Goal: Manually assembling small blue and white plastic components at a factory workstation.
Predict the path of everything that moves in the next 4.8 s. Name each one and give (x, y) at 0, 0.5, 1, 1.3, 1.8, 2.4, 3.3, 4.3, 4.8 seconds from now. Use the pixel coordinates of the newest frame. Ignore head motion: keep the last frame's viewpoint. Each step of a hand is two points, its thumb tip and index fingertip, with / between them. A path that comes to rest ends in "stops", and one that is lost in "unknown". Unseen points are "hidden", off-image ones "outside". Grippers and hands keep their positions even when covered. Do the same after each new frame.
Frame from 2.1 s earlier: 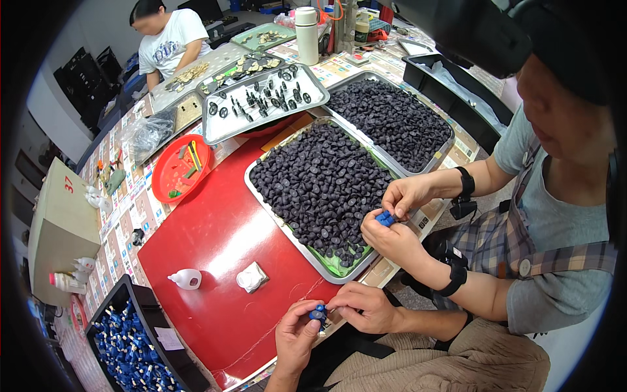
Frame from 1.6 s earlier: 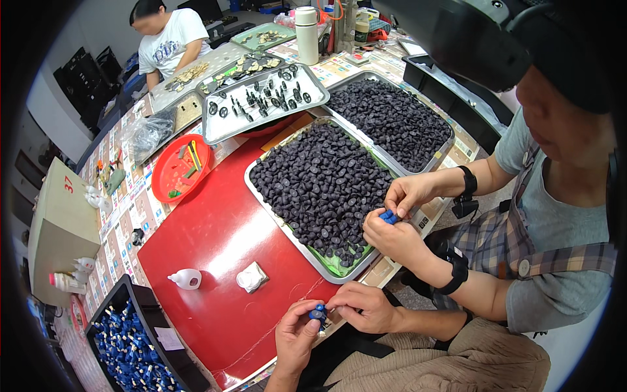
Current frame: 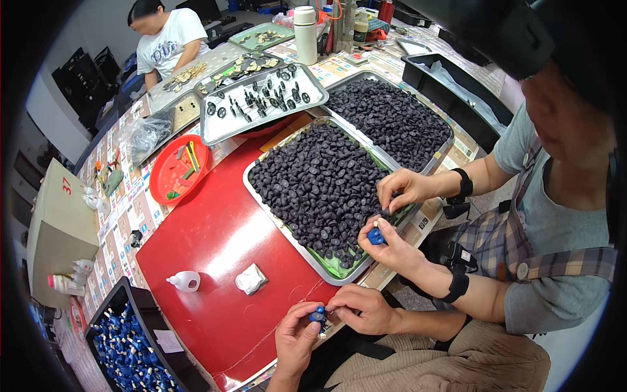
blue and white figurine body: (317, 317) (318, 317) (318, 316) (319, 316) (318, 316) (323, 313) (328, 312) (329, 302) (337, 305)
left hand: (319, 323)/(317, 306) (319, 323)/(317, 306) (319, 322)/(317, 306) (318, 322)/(318, 306) (319, 322)/(317, 305) (325, 322)/(323, 302) (334, 320)/(336, 297) (333, 306)/(334, 284) (339, 315)/(341, 289)
right hand: (338, 309)/(330, 305) (338, 309)/(330, 305) (337, 309)/(330, 305) (337, 309)/(330, 306) (337, 309)/(330, 306) (340, 304)/(334, 299) (336, 314)/(333, 304) (344, 306)/(341, 297) (344, 304)/(342, 295)

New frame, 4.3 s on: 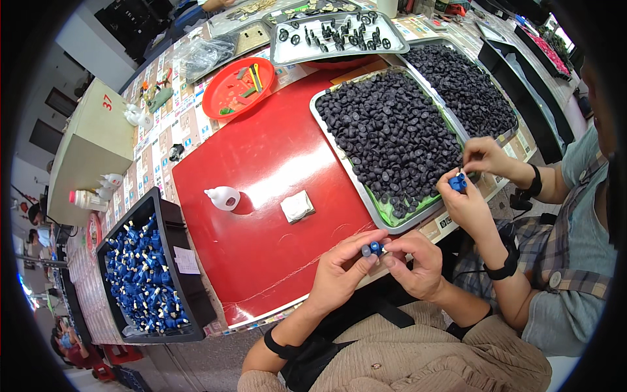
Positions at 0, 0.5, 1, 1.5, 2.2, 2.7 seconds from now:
right hand: (386, 258)/(387, 247) (387, 255)/(389, 245) (407, 229)/(410, 220) (417, 221)/(418, 212) stops

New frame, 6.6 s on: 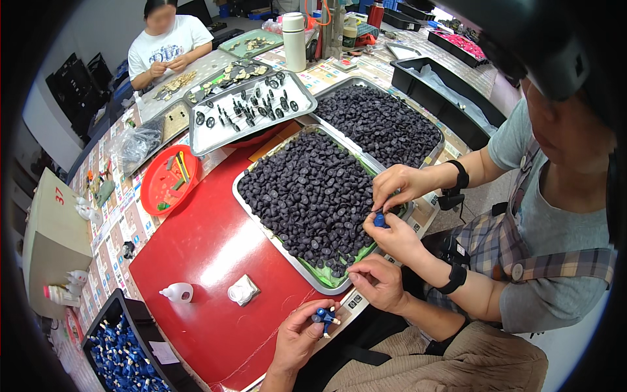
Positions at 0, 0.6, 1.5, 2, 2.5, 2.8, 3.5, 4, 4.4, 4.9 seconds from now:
blue and white figurine body: (323, 317) (324, 316) (325, 314) (326, 314) (326, 313) (326, 314) (326, 313) (303, 322) (285, 330) (284, 328)
small dark gray plastic shoe piece: hidden hidden hidden hidden hidden hidden (378, 193) (320, 278) (313, 291) (305, 305)
left hand: (322, 323)/(327, 302) (323, 324)/(326, 301) (323, 321)/(328, 300) (325, 321)/(328, 298) (325, 320)/(328, 298) (324, 321)/(327, 298) (324, 320)/(326, 297) (306, 330)/(306, 304) (290, 335)/(285, 314) (287, 334)/(285, 311)

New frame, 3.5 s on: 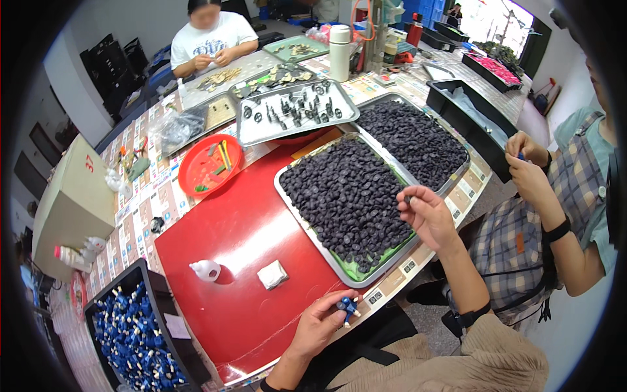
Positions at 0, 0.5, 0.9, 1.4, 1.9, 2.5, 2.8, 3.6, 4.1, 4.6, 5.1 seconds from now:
blue and white figurine body: (347, 306) (326, 309) (307, 316) (306, 315) (308, 315) (307, 315) (307, 315) (319, 318) (322, 320) (323, 324) (322, 326)
small dark gray plastic shoe piece: (409, 199) (348, 269) (340, 281) (330, 295) (328, 299) (326, 300) (324, 301) (328, 308) (330, 313) (330, 317) (327, 319)
left hand: (345, 311)/(349, 291) (329, 316)/(332, 293) (311, 322)/(310, 300) (308, 320)/(309, 299) (310, 321)/(310, 300) (311, 322)/(310, 301) (311, 322)/(310, 301) (321, 325)/(320, 303) (324, 328)/(325, 304) (327, 332)/(328, 309) (325, 333)/(326, 310)
right hand: (413, 201)/(404, 191) (355, 269)/(344, 259) (333, 292)/(325, 287) (331, 290)/(321, 291) (331, 294)/(322, 292) (331, 295)/(320, 293) (331, 296)/(322, 297) (331, 304)/(326, 301) (331, 308)/(330, 301) (332, 312)/(334, 303) (327, 314)/(332, 303)

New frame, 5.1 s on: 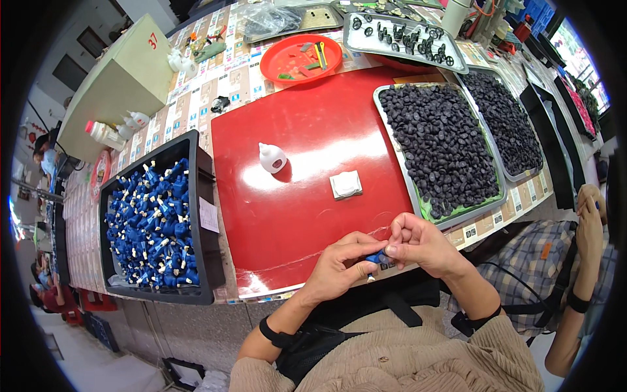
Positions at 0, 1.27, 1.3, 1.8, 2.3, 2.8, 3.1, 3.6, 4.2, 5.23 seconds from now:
blue and white figurine body: (376, 259) (371, 245) (369, 244) (368, 240) stops
small dark gray plastic shoe piece: (385, 253) (381, 218) (377, 209) (355, 180) (353, 178) (354, 178) (354, 174) (356, 172) (355, 175) (372, 224)
left hand: (376, 268)/(386, 243) (372, 258)/(376, 235) (371, 256)/(375, 233) (370, 249)/(376, 228) (370, 248)/(376, 228) (368, 248)/(374, 228) (369, 248)/(375, 228) (368, 249)/(375, 227) (368, 249)/(375, 228) (365, 249)/(369, 226)
right hand: (388, 247)/(396, 237) (388, 217)/(387, 224) (383, 210)/(384, 218) (358, 180)/(358, 187) (356, 177)/(363, 185) (357, 178)/(360, 187) (358, 175)/(360, 183) (360, 173)/(362, 182) (357, 176)/(360, 181) (376, 220)/(378, 230)

